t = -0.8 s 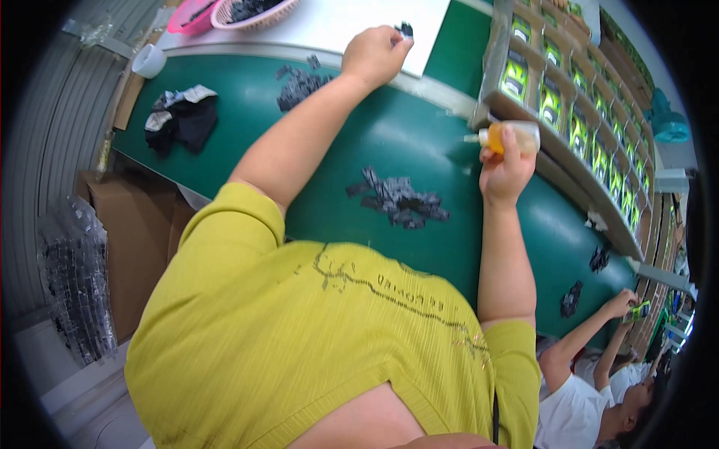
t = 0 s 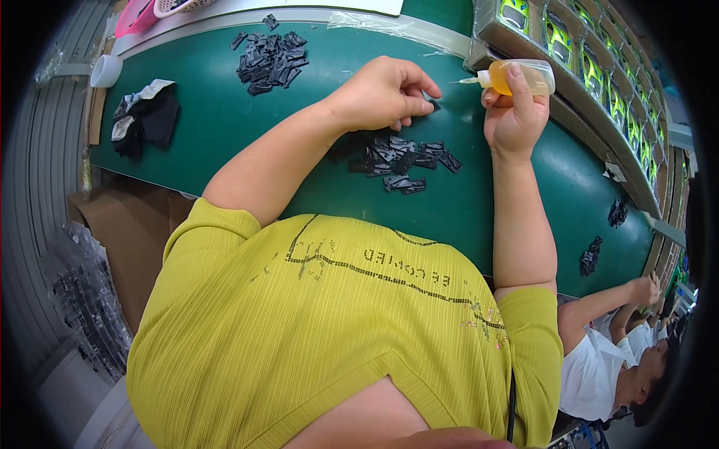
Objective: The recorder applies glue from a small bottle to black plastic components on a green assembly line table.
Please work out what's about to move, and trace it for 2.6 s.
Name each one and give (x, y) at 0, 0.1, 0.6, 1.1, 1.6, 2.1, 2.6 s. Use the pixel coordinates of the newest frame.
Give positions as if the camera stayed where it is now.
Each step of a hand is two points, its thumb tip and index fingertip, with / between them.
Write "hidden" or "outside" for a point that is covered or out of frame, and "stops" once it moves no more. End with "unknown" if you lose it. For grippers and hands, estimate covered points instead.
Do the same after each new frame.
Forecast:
small glue bottle with amber liquid: (518, 77) (522, 80) (511, 91) (503, 90) (501, 89) (516, 87) (499, 92)
right hand: (515, 70)/(512, 65) (520, 72)/(516, 66) (502, 84)/(501, 77) (488, 86)/(500, 74) (485, 84)/(499, 73) (510, 79)/(509, 74) (486, 91)/(495, 75)

